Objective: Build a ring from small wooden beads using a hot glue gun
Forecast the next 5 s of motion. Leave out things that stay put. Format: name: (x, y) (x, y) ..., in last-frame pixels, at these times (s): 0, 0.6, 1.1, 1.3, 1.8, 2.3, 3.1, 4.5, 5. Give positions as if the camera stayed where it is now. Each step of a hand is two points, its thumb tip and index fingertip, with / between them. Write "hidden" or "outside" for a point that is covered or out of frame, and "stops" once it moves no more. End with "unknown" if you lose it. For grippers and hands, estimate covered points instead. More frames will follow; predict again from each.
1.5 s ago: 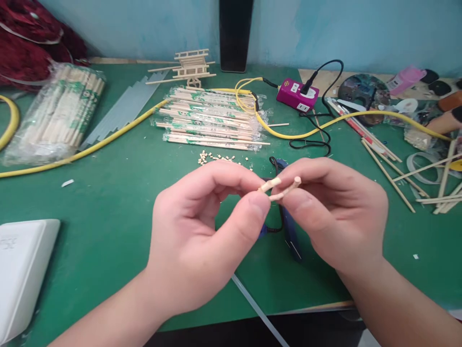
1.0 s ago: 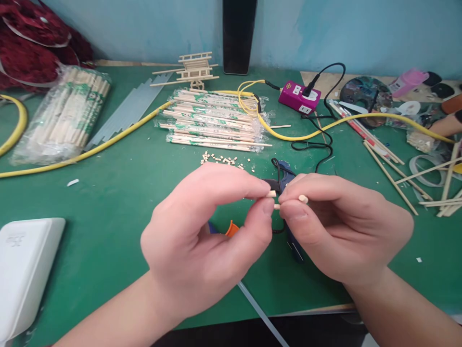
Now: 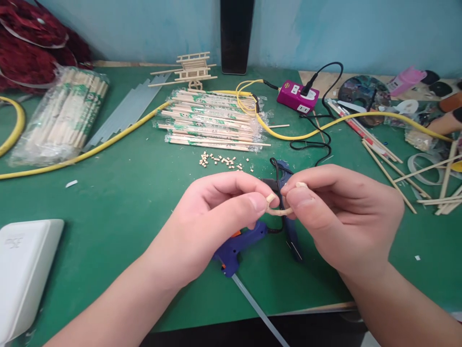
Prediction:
open ring of wooden beads: (282, 203) (281, 206) (277, 193) (278, 191) (276, 187) (273, 169) (262, 184) (269, 185) (268, 185)
left hand: (280, 195)/(278, 210) (281, 191)/(288, 219) (269, 176)/(282, 206) (272, 182)/(287, 209) (264, 171)/(269, 179) (275, 209)/(279, 140) (272, 208)/(279, 161) (270, 207)/(293, 154) (270, 206)/(291, 157)
right hand: (286, 187)/(288, 205) (280, 188)/(282, 204) (284, 178)/(280, 197) (282, 178)/(279, 198) (285, 172)/(281, 186) (282, 176)/(273, 177) (272, 187)/(270, 191) (278, 180)/(277, 190) (280, 181)/(277, 189)

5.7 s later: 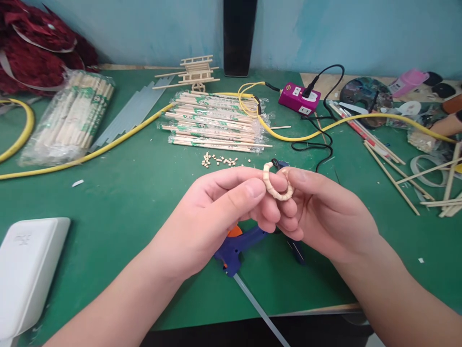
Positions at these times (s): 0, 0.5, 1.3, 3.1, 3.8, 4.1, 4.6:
open ring of wooden beads: (278, 182) (275, 183) (273, 190) (245, 195) (247, 200) (249, 201) (250, 203)
blue hot glue gun: (234, 246) (234, 246) (234, 246) (335, 184) (334, 190) stops
left hand: (279, 186)/(294, 196) (289, 205)/(296, 198) (270, 173)/(280, 198) (244, 161)/(238, 168) (244, 164)/(243, 170) stops
right hand: (286, 169)/(283, 199) (282, 171)/(280, 196) (276, 182)/(276, 196) (300, 208)/(296, 213) (293, 204)/(298, 218) stops

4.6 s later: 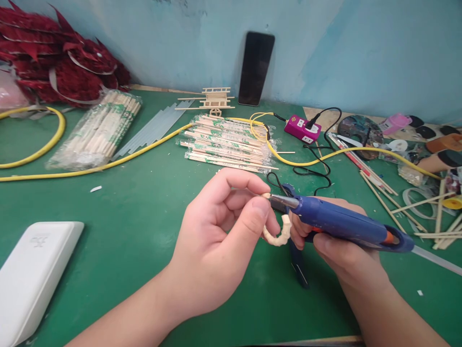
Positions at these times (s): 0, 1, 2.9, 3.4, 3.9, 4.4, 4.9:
open ring of wooden beads: (275, 225) (277, 225) (254, 213) (190, 166) (210, 168) (210, 167) (211, 164)
blue hot glue gun: (343, 222) (343, 222) (326, 212) (231, 256) (227, 255) stops
left hand: (272, 193)/(269, 199) (267, 195)/(269, 198) (242, 181)/(241, 177) (200, 152)/(191, 149) (205, 148)/(203, 148) (199, 149)/(202, 152) (200, 148)/(203, 154)
right hand: (303, 227)/(309, 239) (300, 224)/(310, 237) (292, 214)/(300, 225) (255, 252)/(231, 244) (260, 214)/(247, 207) (258, 194)/(255, 198) (259, 194)/(257, 197)

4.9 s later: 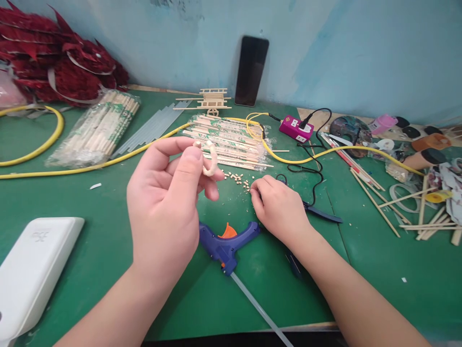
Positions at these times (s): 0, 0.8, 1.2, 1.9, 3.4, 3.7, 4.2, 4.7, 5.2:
open ring of wooden beads: (209, 158) (165, 134) (166, 137) (181, 140) (268, 201) stops
small wooden bead: hidden hidden hidden hidden (282, 185) (279, 191) (275, 198) stops
left hand: (199, 143)/(202, 149) (159, 126)/(156, 130) (163, 122)/(156, 131) (173, 128)/(172, 136) (253, 193)/(256, 192) (258, 203)/(264, 198) (261, 198)/(268, 201) (265, 201)/(271, 201) (263, 202)/(271, 202)
right hand: (255, 190)/(253, 194) (227, 168)/(223, 173) (218, 170)/(217, 178) (217, 171)/(216, 175) (280, 184)/(280, 191) (276, 193)/(279, 195) (272, 199)/(277, 200) stops

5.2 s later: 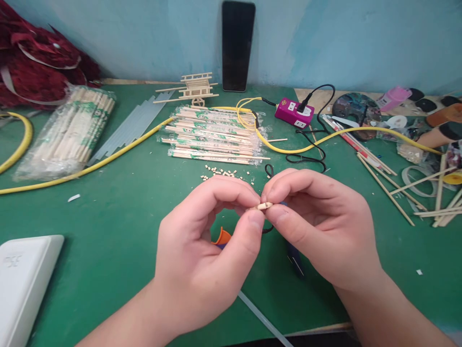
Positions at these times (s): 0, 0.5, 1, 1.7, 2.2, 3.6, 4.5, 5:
open ring of wooden beads: (261, 207) (261, 208) (262, 208) (262, 208) (264, 212) (278, 226) (274, 232) (268, 220)
small wooden bead: (269, 205) (269, 206) (270, 207) (270, 207) (270, 207) (271, 211) (264, 208) (259, 200)
left hand: (253, 210)/(261, 214) (255, 212)/(263, 216) (255, 213)/(263, 214) (255, 213)/(263, 214) (260, 212)/(263, 214) (263, 209)/(263, 215) (268, 203)/(264, 212) (261, 200)/(256, 205)
right hand: (266, 205)/(272, 207) (266, 208)/(271, 210) (267, 208)/(271, 211) (268, 209)/(272, 212) (268, 212)/(271, 208) (289, 182)/(285, 184) (273, 208)/(272, 210) (296, 205)/(300, 210)

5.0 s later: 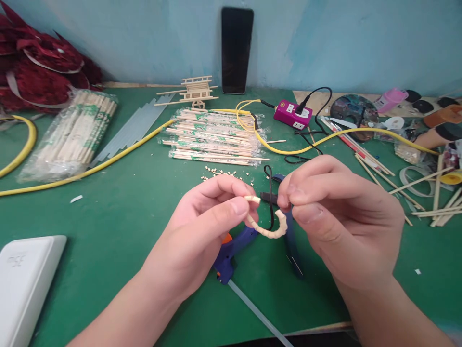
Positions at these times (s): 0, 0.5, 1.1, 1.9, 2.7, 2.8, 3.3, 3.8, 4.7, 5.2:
open ring of wooden beads: (266, 219) (261, 218) (263, 209) (260, 200) (263, 209) (263, 210) (262, 211) (262, 212) (263, 205) (261, 205)
small wooden bead: (257, 200) (253, 198) (254, 195) (256, 193) (269, 208) (270, 209) (270, 211) (270, 212) (257, 198) (255, 195)
left hand: (259, 199)/(254, 204) (255, 195)/(251, 203) (250, 193)/(246, 198) (254, 198)/(251, 199) (263, 211)/(270, 213) (264, 211)/(271, 215) (263, 211)/(269, 215) (263, 211)/(268, 216) (254, 199)/(254, 201) (252, 196)/(254, 196)
right hand: (293, 204)/(295, 208) (346, 167)/(349, 173) (286, 194)/(276, 176) (273, 203)/(271, 206) (271, 214)/(266, 212) (271, 213)/(268, 213) (271, 212)/(266, 221) (273, 215)/(270, 219) (272, 212)/(272, 220) (266, 212)/(269, 218)

